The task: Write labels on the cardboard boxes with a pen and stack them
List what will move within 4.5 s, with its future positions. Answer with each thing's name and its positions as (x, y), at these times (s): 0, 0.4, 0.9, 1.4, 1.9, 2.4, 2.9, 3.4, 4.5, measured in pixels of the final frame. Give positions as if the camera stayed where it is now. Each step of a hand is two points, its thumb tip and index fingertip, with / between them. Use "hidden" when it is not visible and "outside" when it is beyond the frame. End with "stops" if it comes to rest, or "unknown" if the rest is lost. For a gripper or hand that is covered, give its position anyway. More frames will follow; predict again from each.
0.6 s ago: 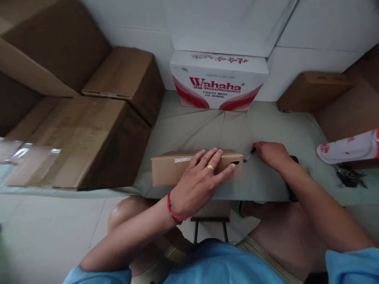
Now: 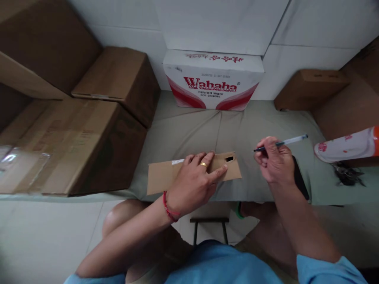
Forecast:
pen with black grip and clear barrel: (281, 144) (261, 156) (249, 154) (246, 153) (252, 153) (250, 157) (246, 156) (246, 155) (257, 153)
right hand: (270, 137)/(263, 149) (240, 153)/(243, 154) (233, 155)/(232, 158) (232, 153)/(232, 156) (237, 151)/(236, 154) (234, 159)/(232, 162) (231, 156)/(230, 159) (232, 156)/(232, 162) (242, 152)/(242, 157)

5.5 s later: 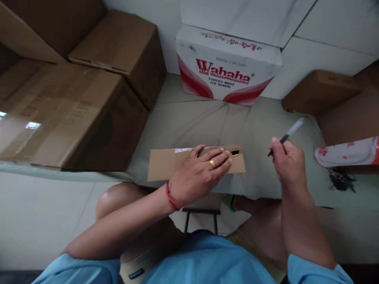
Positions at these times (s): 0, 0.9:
pen with black grip and clear barrel: (286, 137) (260, 160)
right hand: (270, 140)/(267, 150) (278, 175)/(295, 175)

